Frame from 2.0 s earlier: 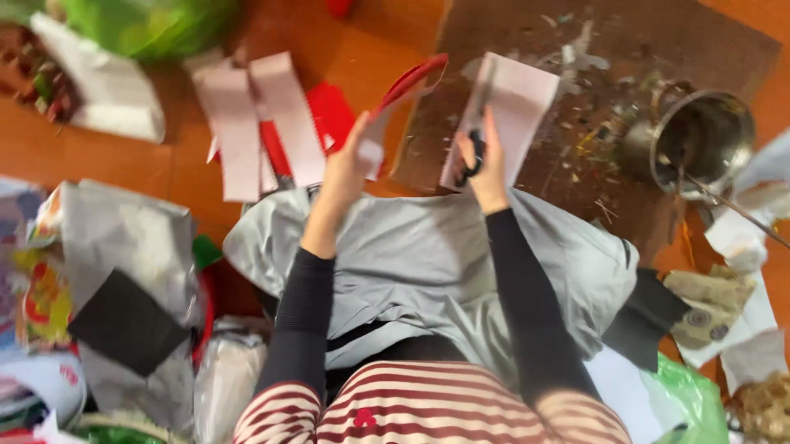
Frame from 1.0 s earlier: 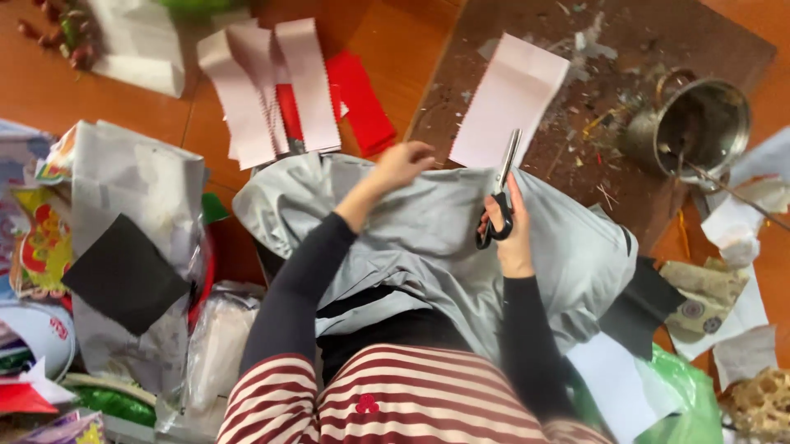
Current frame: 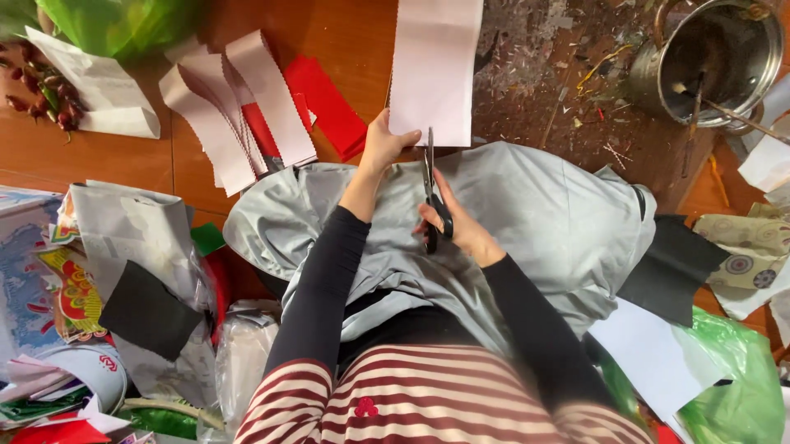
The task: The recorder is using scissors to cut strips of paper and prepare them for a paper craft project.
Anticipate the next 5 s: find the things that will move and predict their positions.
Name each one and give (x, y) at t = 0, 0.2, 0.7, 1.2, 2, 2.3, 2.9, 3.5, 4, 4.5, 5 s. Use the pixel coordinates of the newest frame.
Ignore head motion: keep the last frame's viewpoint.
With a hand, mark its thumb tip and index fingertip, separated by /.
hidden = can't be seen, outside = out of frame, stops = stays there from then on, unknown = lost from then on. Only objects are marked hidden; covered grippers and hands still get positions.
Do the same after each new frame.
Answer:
black-handled pinking scissors: (431, 194) (425, 179) (421, 172) (422, 151) (435, 121) (443, 85) (447, 70) (586, 72) (605, 93) stops
pink-backed red paper piece: (434, 69) (423, 67) (416, 70) (420, 83) (425, 83) (422, 78) (420, 78) (327, 82) (365, 92) (395, 81) (393, 102)
long curled pink paper strip: hidden hidden hidden hidden hidden hidden (469, 74) (469, 74) (469, 74) (464, 101) (694, 185)
left hand: (419, 131)/(410, 113) (416, 134)/(407, 114) (415, 138)/(405, 118) (413, 134)/(398, 96) (420, 140)/(410, 96) (417, 139)/(408, 96) (419, 140)/(410, 95) (347, 121)/(315, 88) (367, 135)/(338, 98) (373, 127)/(344, 86) (375, 127)/(344, 87)
right hand: (420, 209)/(434, 171) (412, 192)/(428, 155) (411, 181)/(430, 147) (411, 162)/(426, 130) (418, 134)/(437, 99) (424, 105)/(447, 68) (423, 80)/(456, 44) (572, 106)/(607, 55) (513, 5)/outside (500, 23)/(498, 23) (737, 252)/(760, 239)

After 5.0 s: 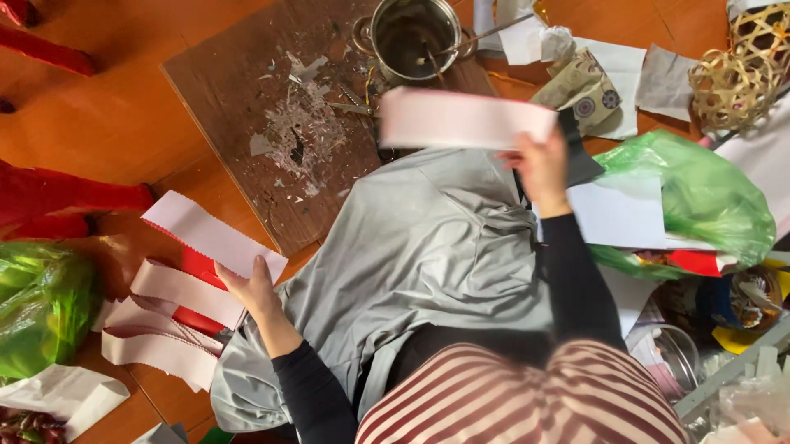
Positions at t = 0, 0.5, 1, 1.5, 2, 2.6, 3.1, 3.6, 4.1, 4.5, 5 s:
black-handled pinking scissors: (371, 122) (371, 122) (371, 122) (338, 110) (320, 307) (325, 313) (332, 263) (334, 328) (354, 322) (351, 298) (352, 294)
pink-backed red paper piece: (215, 237) (305, 213) (278, 284) (254, 305) (261, 314) (267, 324) (279, 306) (284, 274) (294, 301) stops
long curled pink paper strip: (467, 121) (533, 157) stops
left hand: (258, 258)/(218, 252) (342, 256)/(307, 232) (246, 273)/(227, 260) (228, 302)/(184, 292) (247, 309)/(187, 282) (272, 325)/(249, 277) (283, 311)/(261, 270) (287, 282)/(315, 273) (275, 277)/(282, 264) (267, 280)/(280, 267) (305, 287)/(308, 293)
right hand: (520, 133)/(523, 116) (438, 181)/(435, 163) (305, 251)/(300, 249) (350, 128)/(342, 93) (369, 348)/(312, 303) (364, 333)/(330, 322) (346, 307)/(324, 277) (323, 319)/(307, 311) (371, 364)/(332, 328) (372, 339)/(336, 302) (369, 320)/(345, 306)

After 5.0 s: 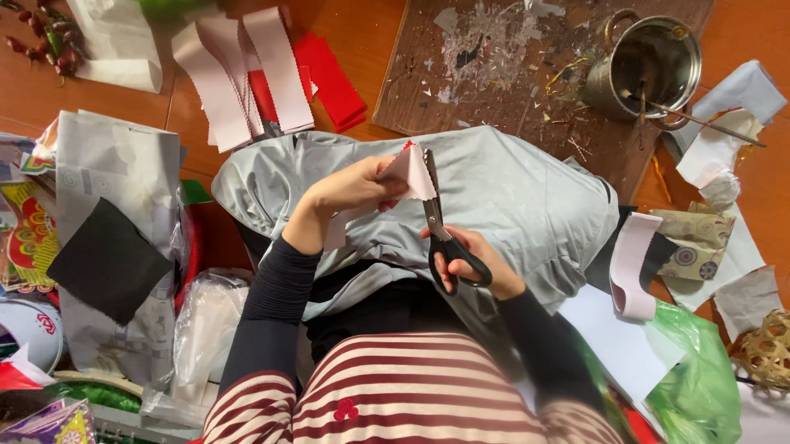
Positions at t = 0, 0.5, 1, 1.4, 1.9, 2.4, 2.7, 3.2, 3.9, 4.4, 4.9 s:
black-handled pinking scissors: (439, 231) (534, 105) (607, 133) stops
pink-backed red paper piece: (389, 185) (399, 154) (499, 115) (563, 61) (495, 67) (456, 111) (434, 113) (430, 103) (434, 96) (394, 61) (394, 61)
thin glue brush: (642, 109) (642, 109) (642, 109) (641, 112) (640, 117) (572, 134) (457, 104) (450, 179) (449, 74) (694, 69) (625, 75)
left hand: (407, 186)/(403, 192) (392, 143)/(404, 135) (455, 113)/(462, 122) (469, 109)/(468, 102) (428, 115)/(430, 119) (427, 151)/(436, 141) (424, 159)/(431, 144) (428, 157)/(439, 152) (427, 148)/(432, 149) (391, 140)/(387, 114) (378, 120)/(374, 93)
right hand: (453, 267)/(421, 233) (514, 134)/(540, 101) (468, 111)/(459, 98) (620, 97)/(650, 79) (605, 147)/(618, 141) (571, 144)/(559, 138) (475, 147)/(467, 121) (472, 223)/(465, 202) (463, 131)/(462, 101) (676, 121)/(683, 102) outside

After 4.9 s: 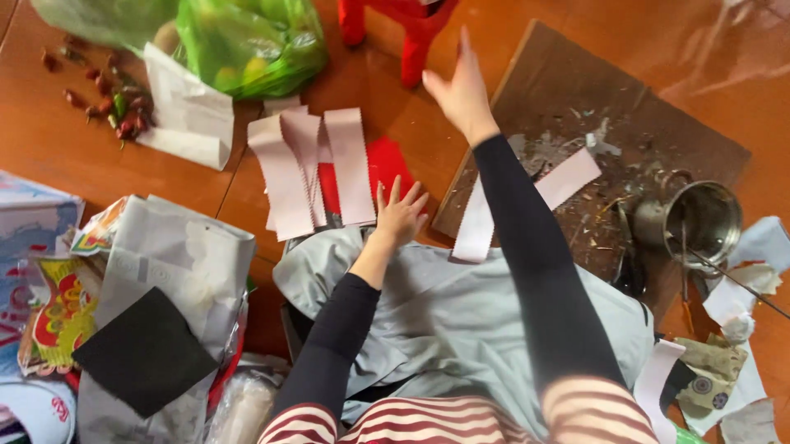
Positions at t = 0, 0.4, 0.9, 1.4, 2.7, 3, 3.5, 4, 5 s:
red paper strip with zigzag edges: (390, 169) (390, 169) (390, 169) (387, 175) (436, 204) (432, 207) (425, 203) (414, 191) (548, 330)
red paper horse with bamboo frame: (395, 19) (419, 44) (451, 122) (457, 112) stops
bunch of pink zigzag paper strips: (306, 169) (306, 169) (306, 169) (312, 165) (315, 170) (314, 170) (288, 173) (296, 164) (283, 146)
red paper strip with pink backing: hidden hidden hidden hidden (388, 199) (383, 204) (389, 209) (384, 200) (460, 305)
left hand: (424, 214)/(425, 189) (410, 218)/(408, 184) (366, 189)/(359, 181) (358, 193)/(325, 178) (298, 184)/(292, 165) (300, 176)/(284, 146) (310, 182)/(324, 154) (357, 156)/(366, 150) (482, 333)/(487, 317)
right hand: (426, 74)/(466, 25) (418, 55)/(436, 35) (464, 160)/(464, 146) (385, 178)/(406, 168) (437, 211)/(434, 203) (437, 216)/(439, 202) (432, 214)/(432, 198) (411, 205)/(423, 189) (530, 320)/(532, 301)

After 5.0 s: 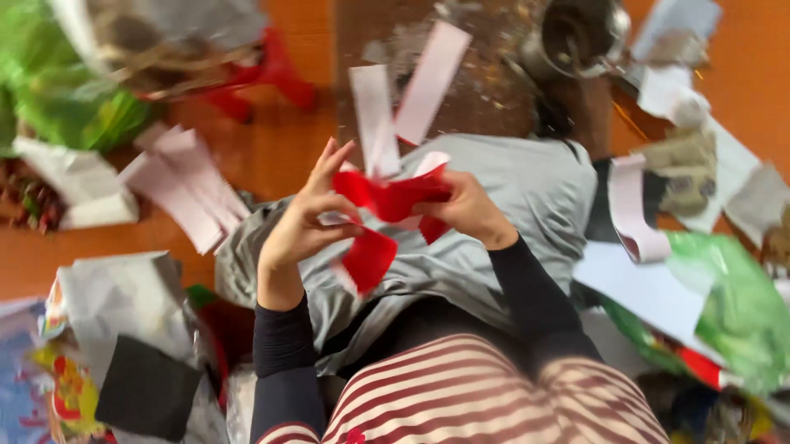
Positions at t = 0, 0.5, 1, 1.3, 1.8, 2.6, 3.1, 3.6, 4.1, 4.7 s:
red paper strip with zigzag edges: (417, 197) (557, 175) (578, 171) (716, 122) (615, 80) (567, 85) stops
pink-backed red paper piece: (374, 120) (374, 120) (374, 120) (367, 108) (357, 128) (343, 125) (343, 125) (343, 125) (348, 130) (295, 166)
red paper strip with pink backing: (368, 228) (446, 207) (514, 146) (675, 136) (562, 110) stops
light grey cloth: (426, 253) (426, 253) (426, 253) (426, 253) (426, 253) (391, 241) (390, 241) (390, 246) stops
left hand: (357, 234)/(350, 217) (450, 197)/(451, 186) (518, 153)/(508, 110) (403, 169)/(390, 136) (358, 190)/(357, 185) (360, 198)/(354, 197) (366, 204)/(357, 210) (362, 201)/(355, 210) (359, 181)/(361, 184) (291, 175)/(283, 164)
right hand: (421, 202)/(415, 185) (519, 169)/(512, 155) (516, 173)/(524, 146) (684, 130)/(706, 118) (628, 116)/(654, 104) (400, 173)/(408, 167) (398, 182)/(420, 176) (399, 177)/(399, 171) (384, 177)/(372, 148) (310, 167)/(298, 147)

